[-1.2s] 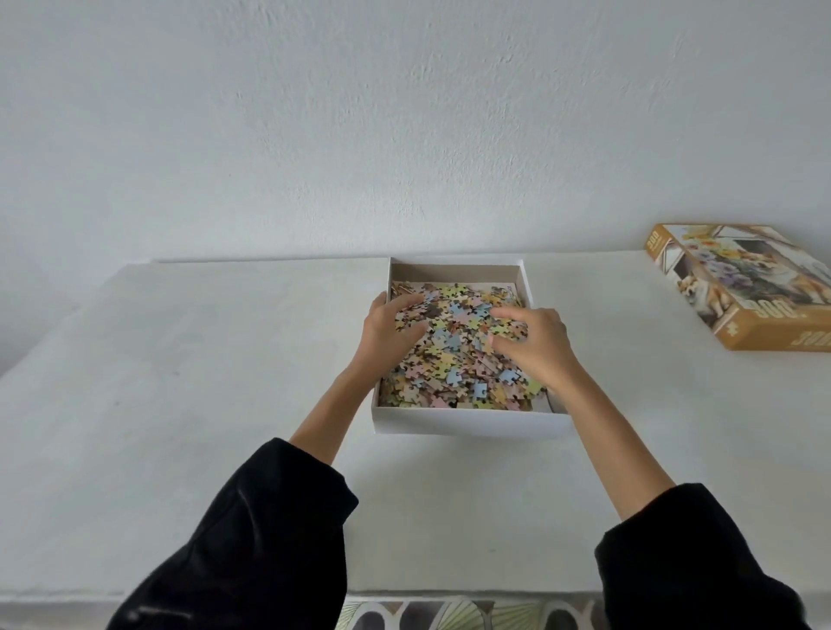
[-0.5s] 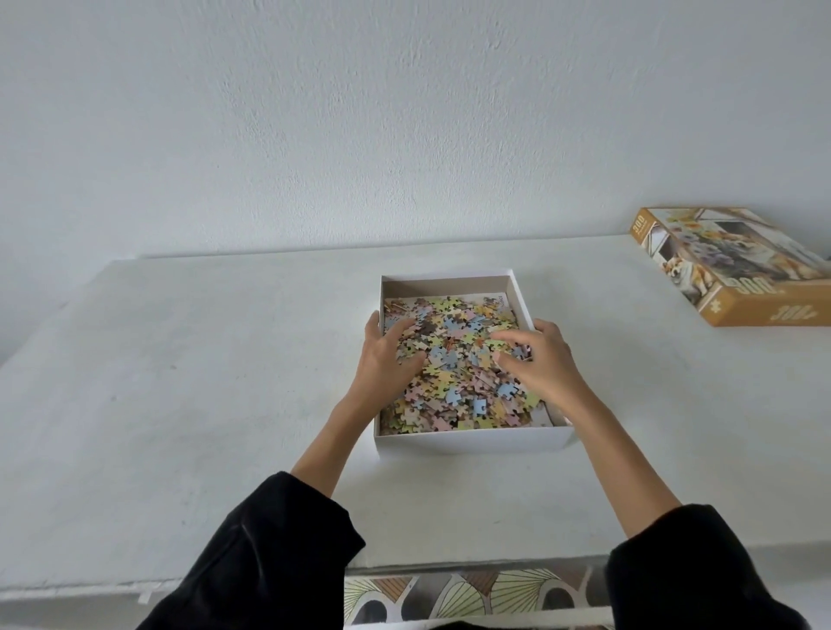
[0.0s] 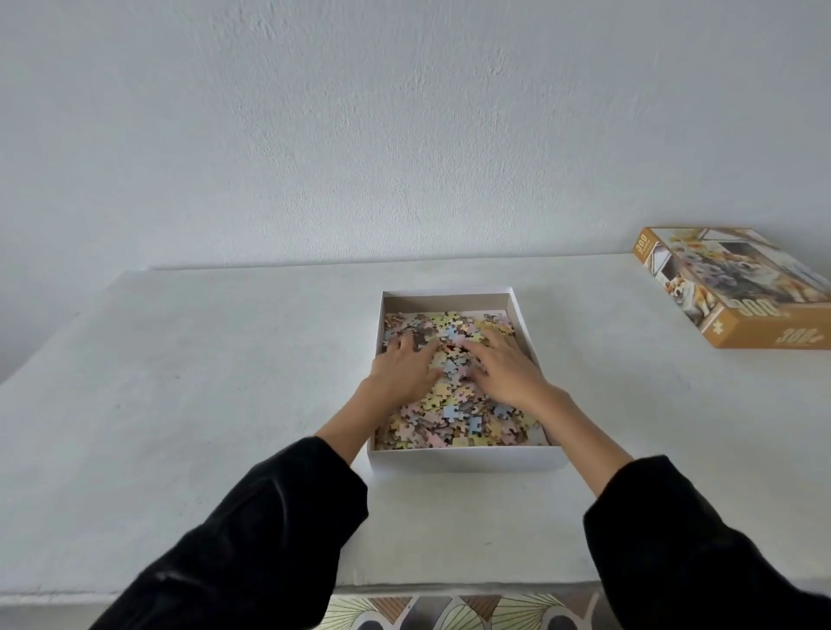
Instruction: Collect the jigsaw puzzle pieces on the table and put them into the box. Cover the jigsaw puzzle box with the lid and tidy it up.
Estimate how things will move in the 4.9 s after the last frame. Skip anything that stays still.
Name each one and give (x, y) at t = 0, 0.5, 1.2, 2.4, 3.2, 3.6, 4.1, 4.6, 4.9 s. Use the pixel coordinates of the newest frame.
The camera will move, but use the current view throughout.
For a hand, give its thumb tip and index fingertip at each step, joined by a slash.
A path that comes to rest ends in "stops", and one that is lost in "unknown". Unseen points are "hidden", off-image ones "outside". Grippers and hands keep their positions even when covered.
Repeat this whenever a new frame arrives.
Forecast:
orange puzzle box lid with dog picture: (738, 282) (738, 282) (738, 282) (738, 282) (738, 282) (738, 282) (738, 282) (742, 286) (714, 278)
pile of colorful jigsaw pieces: (453, 384) (456, 384) (457, 384) (458, 384) (473, 360) stops
left hand: (439, 363)/(436, 331) (446, 337)/(432, 306) (455, 365)/(433, 322) (445, 339)/(429, 312) (462, 296)/(460, 292) (574, 268)/(565, 260) (716, 262)/(699, 255) (737, 279)/(709, 264) (696, 269)/(678, 259)
right hand: (470, 367)/(457, 332) (483, 339)/(466, 306) (462, 344)/(462, 317) (468, 343)/(474, 307) (505, 301)/(504, 277) (626, 271)/(625, 250) (776, 275)/(772, 250) (790, 286)/(805, 274) (760, 282)/(777, 268)

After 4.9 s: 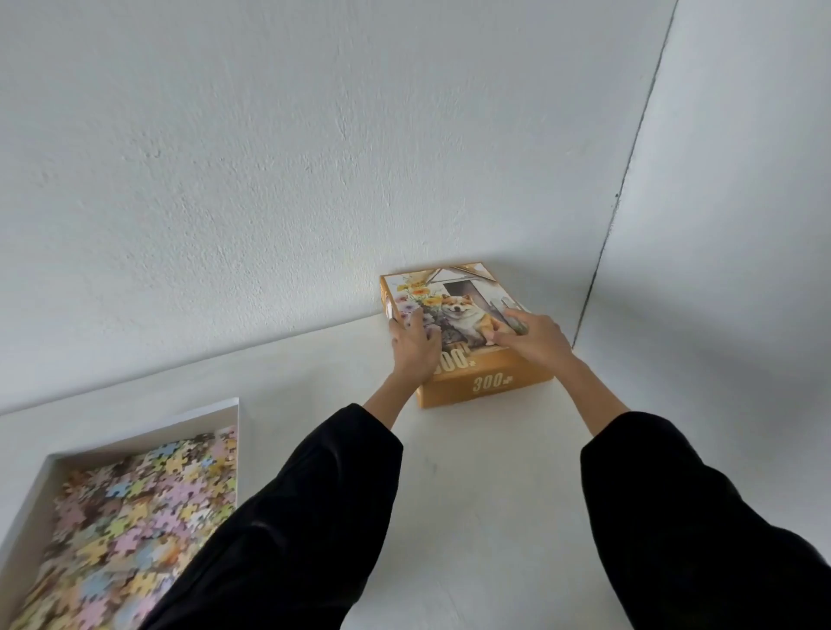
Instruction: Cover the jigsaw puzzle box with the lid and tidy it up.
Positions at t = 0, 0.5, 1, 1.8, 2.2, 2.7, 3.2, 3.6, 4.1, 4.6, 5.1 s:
orange puzzle box lid with dog picture: (462, 326) (331, 329) (108, 442) (76, 570) (76, 564) (99, 580) (93, 594) (103, 587) (90, 488) (129, 410) (144, 414)
left hand: (435, 327)/(425, 316) (278, 323)/(280, 302) (24, 440)/(47, 407) outside/(10, 525) outside/(8, 509) (15, 591)/(35, 529) outside (17, 597)/(49, 538) (24, 488)/(33, 452) (81, 406)/(88, 383) (101, 411)/(105, 389)
right hand: (483, 332)/(503, 309) (342, 336)/(368, 293) (103, 441)/(157, 376) (91, 568)/(134, 484) (87, 567)/(124, 489) (120, 585)/(149, 507) (148, 575)/(182, 488) (158, 561)/(157, 514) (134, 471)/(146, 410) (162, 394)/(164, 364) (176, 398)/(179, 372)

